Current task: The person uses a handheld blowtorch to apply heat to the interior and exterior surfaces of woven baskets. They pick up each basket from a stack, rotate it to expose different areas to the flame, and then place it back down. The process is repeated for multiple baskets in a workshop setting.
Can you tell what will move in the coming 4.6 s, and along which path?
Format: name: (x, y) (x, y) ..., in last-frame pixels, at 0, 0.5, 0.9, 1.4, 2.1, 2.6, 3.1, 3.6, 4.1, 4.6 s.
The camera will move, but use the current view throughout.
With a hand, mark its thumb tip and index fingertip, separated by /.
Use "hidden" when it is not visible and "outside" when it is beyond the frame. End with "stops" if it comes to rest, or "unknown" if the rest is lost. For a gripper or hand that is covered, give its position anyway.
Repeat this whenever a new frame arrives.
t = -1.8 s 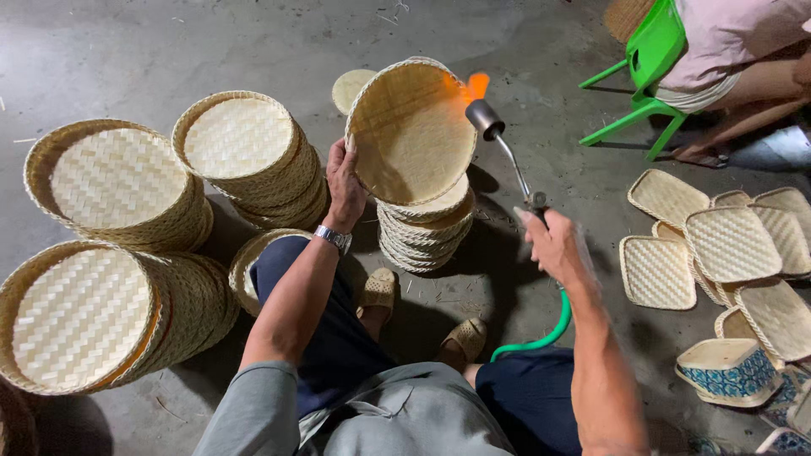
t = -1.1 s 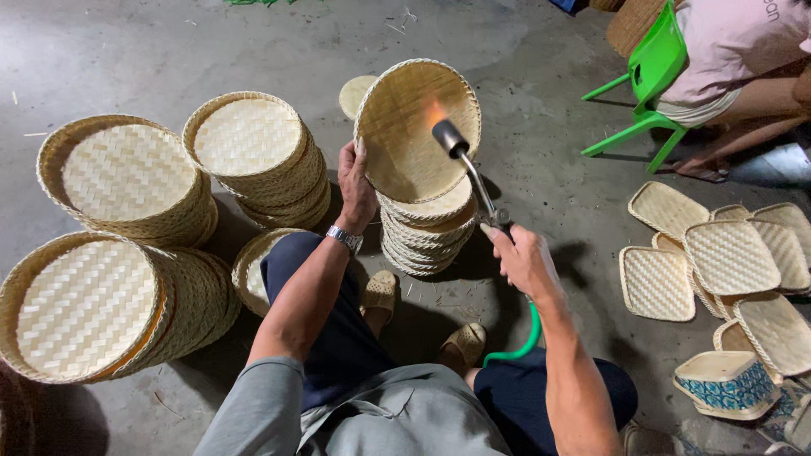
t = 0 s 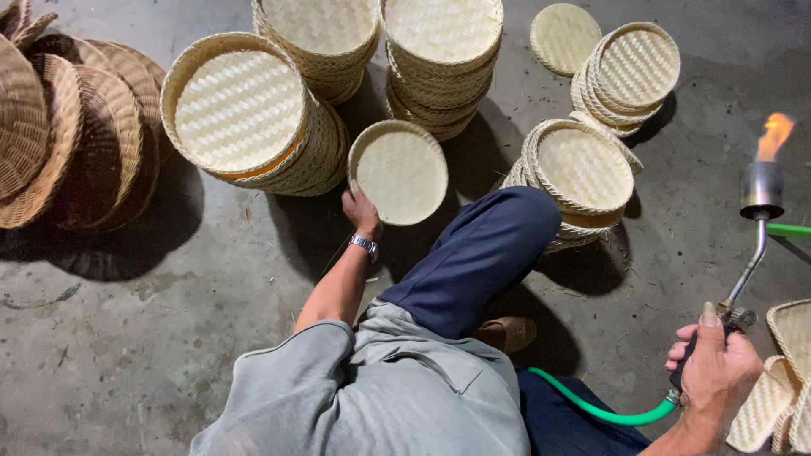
blowtorch with green hose: (745, 272) (731, 269) (747, 269) (753, 282) (656, 256) (671, 281) (668, 281) (696, 288) (723, 283) (733, 269)
round woven basket: (398, 172) (397, 170) (402, 164) (393, 151) stops
round woven basket: (583, 167) (583, 167) (583, 167) (583, 167) (597, 146) (592, 157) (674, 110) (688, 123) (675, 133) (668, 144)
left hand: (356, 181)/(360, 188) (374, 188)/(359, 190) (420, 226)/(434, 209) (429, 217)/(437, 203) (543, 153)/(527, 148) (532, 141)/(520, 130) (571, 95)/(565, 88) (578, 104)/(578, 92) (567, 113)/(570, 98) (568, 117)/(571, 100)
right hand: (712, 312)/(688, 334) (696, 305)/(675, 327) (704, 309)/(683, 327) (712, 315)/(690, 331) (645, 286)/(639, 305) (655, 308)/(646, 327) (652, 314)/(639, 334) (678, 314)/(664, 336) (698, 309)/(684, 334) (712, 298)/(694, 326)

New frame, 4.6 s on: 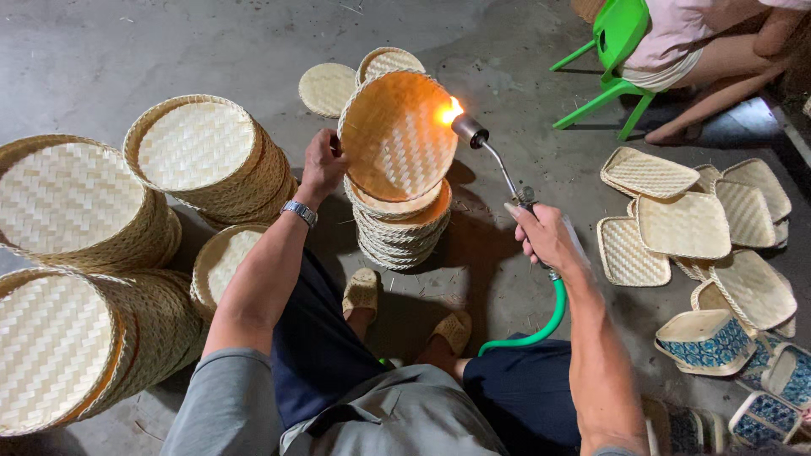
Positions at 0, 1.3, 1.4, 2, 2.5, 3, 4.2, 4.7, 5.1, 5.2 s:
blowtorch with green hose: (508, 181) (447, 167) (475, 168) (545, 144) (531, 151) (457, 203) (444, 189) (441, 220) (440, 217) (457, 204)
round woven basket: (398, 136) (411, 143) (410, 141) (448, 145) (448, 210) (422, 150) (381, 98) (356, 79) (347, 79) (347, 78)
left hand: (346, 152)/(338, 140) (359, 161)/(353, 150) (358, 160)/(354, 148) (394, 191)/(396, 175) (382, 166)/(395, 156) (366, 152)/(372, 148) (329, 139)/(332, 130) (311, 132)/(313, 121) (304, 135)/(305, 123) (305, 135)/(304, 124)
right hand: (512, 209)/(522, 234) (461, 206)/(470, 228) (475, 206)/(480, 229) (502, 182)/(515, 189) (513, 204)/(524, 210) (478, 240)/(486, 259) (449, 232)/(455, 240) (456, 258)/(459, 263) (456, 254)/(463, 259) (460, 245)/(476, 258)

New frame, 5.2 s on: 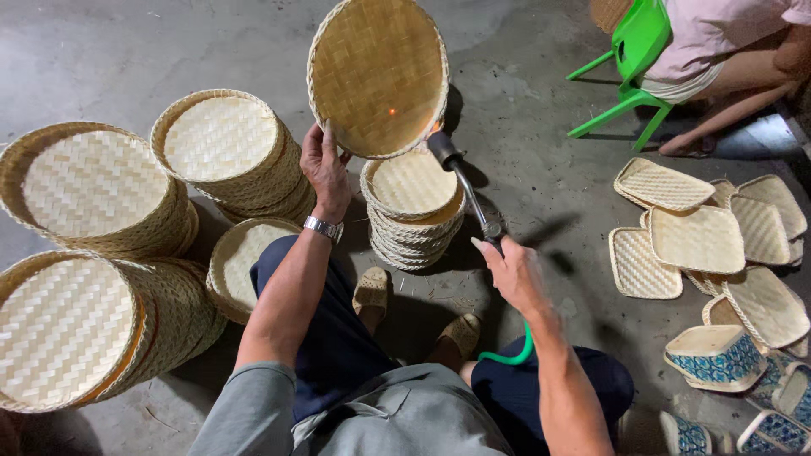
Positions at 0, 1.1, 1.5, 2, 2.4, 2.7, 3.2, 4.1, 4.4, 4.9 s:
blowtorch with green hose: (475, 205) (510, 181) (519, 174) (513, 153) (463, 161) (481, 198) (480, 189) (473, 215) (453, 210) (447, 223)
round woven basket: (378, 75) (395, 97) (398, 111) (411, 133) (423, 145) (413, 131) (423, 152) (409, 143) (412, 153) (391, 124)
left hand: (328, 130)/(328, 119) (334, 130)/(340, 124) (337, 132)/(344, 128) (351, 139)/(355, 133) (362, 144)/(367, 139) (356, 140)/(359, 135) (370, 156)/(375, 132) (378, 150)/(372, 145) (354, 145)/(360, 148) (331, 138)/(337, 140)
right hand: (477, 246)/(492, 259) (514, 213)/(524, 235) (520, 209)/(527, 228) (513, 187)/(522, 208) (476, 190)/(491, 211) (496, 226)/(514, 247) (483, 220)/(503, 241) (490, 251)/(493, 268) (476, 248)/(467, 248) (468, 262)/(468, 269)

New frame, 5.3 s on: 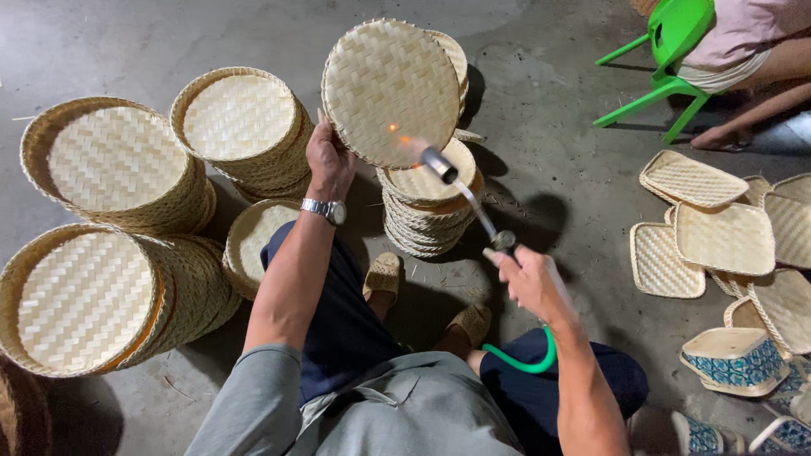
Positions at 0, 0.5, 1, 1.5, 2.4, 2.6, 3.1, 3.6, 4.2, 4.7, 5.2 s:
blowtorch with green hose: (482, 215) (495, 214) (498, 208) (532, 187) (524, 183) (536, 165) (514, 158) (512, 153) (462, 180) (458, 188) (495, 143)
round woven basket: (390, 94) (387, 88) (394, 92) (396, 96) (405, 117) (409, 120) (412, 127) (411, 129) (405, 117) (403, 104) (413, 110)
left hand: (328, 119)/(334, 102) (321, 117)/(330, 100) (324, 117)/(331, 110) (322, 114)/(330, 111) (336, 114)/(347, 116) (341, 114)/(351, 116) (355, 118)/(364, 118) (357, 121)/(367, 121) (350, 118)/(362, 114) (340, 116)/(349, 111) (344, 117)/(353, 108)
right hand: (493, 254)/(500, 269) (505, 253)/(508, 268) (514, 250)/(514, 264) (540, 222)/(548, 249) (535, 215)/(544, 242) (542, 202)/(548, 231) (525, 192)/(535, 219) (516, 193)/(523, 213) (488, 223)/(491, 235) (482, 227)/(497, 245) (511, 182)/(524, 207)

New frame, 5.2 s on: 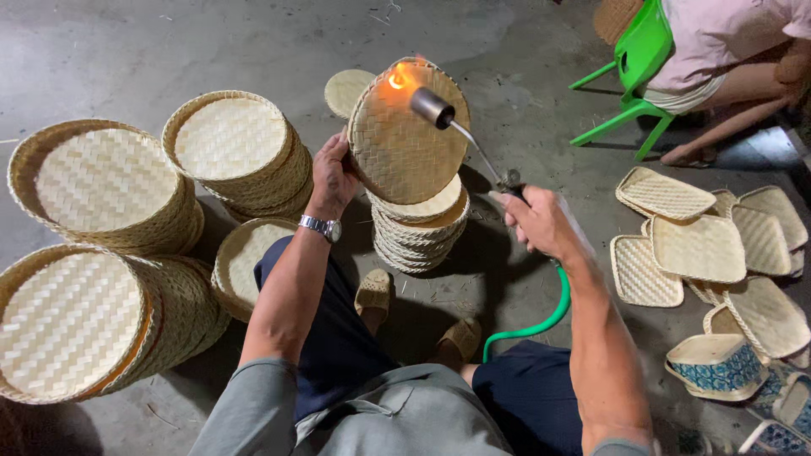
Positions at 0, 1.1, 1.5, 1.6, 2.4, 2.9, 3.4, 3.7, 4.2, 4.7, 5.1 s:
blowtorch with green hose: (488, 162) (527, 188) (549, 185) (548, 179) (542, 181) (529, 188) (521, 193) (524, 196) (535, 201) (546, 214) (503, 237)
round woven basket: (408, 130) (355, 106) (278, 222) (282, 242) (282, 264) (276, 268) (274, 258) (263, 251) stops
round woven basket: (419, 206) (419, 206) (419, 206) (419, 206) (419, 206) (419, 206) (419, 206) (419, 206) (419, 206) (416, 178) (423, 139)
left hand: (342, 137)/(351, 128) (326, 133)/(328, 124) (310, 275)/(312, 262) (315, 294)/(316, 279) (246, 276)/(210, 269) (248, 286)/(219, 285) (245, 281)/(219, 283) (247, 244)/(215, 241) (421, 154)/(403, 155) (399, 202)/(389, 206) (389, 167)/(379, 171)
right hand: (503, 198)/(516, 222) (527, 227)/(529, 249) (549, 222)/(548, 245) (548, 221)/(549, 244) (544, 225)/(548, 252) (532, 231)/(536, 252) (525, 232)/(527, 253) (522, 233)/(526, 254) (528, 237)/(528, 258) (537, 252)/(534, 272) (504, 273)/(510, 286)

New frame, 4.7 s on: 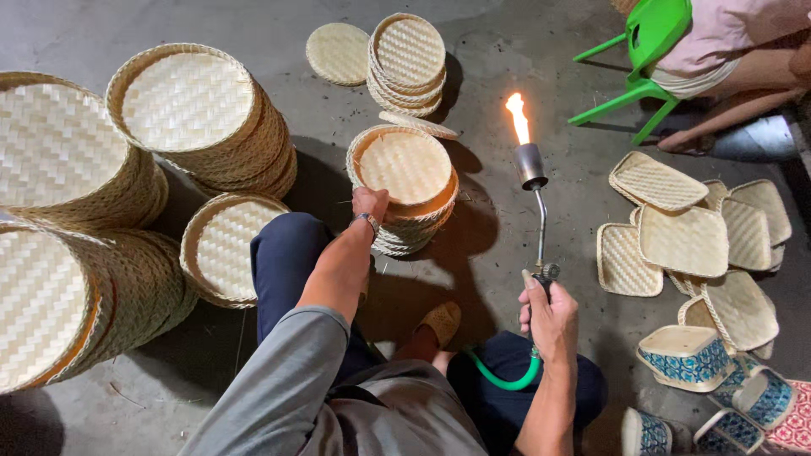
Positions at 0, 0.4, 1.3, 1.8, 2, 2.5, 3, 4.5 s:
blowtorch with green hose: (542, 234) (492, 257) (512, 238) (515, 211) (505, 203) (479, 192) (473, 187) (541, 187)
round woven basket: (402, 167) (409, 128) (403, 120) (404, 139) (409, 148) (411, 151) (410, 147) (422, 125)
left hand: (383, 191)/(372, 194) (371, 157)/(359, 161) (341, 132)/(328, 126) (344, 136)/(333, 131) (350, 140)/(340, 134) (353, 143)/(344, 135) (355, 140)/(344, 134) (378, 190)/(372, 189)
right hand: (528, 277)/(523, 298) (490, 298)/(496, 310) (503, 281)/(510, 299) (509, 252)/(516, 272) (500, 239)/(505, 256) (475, 234)/(481, 249) (476, 235)/(481, 250) (482, 222)/(488, 230)

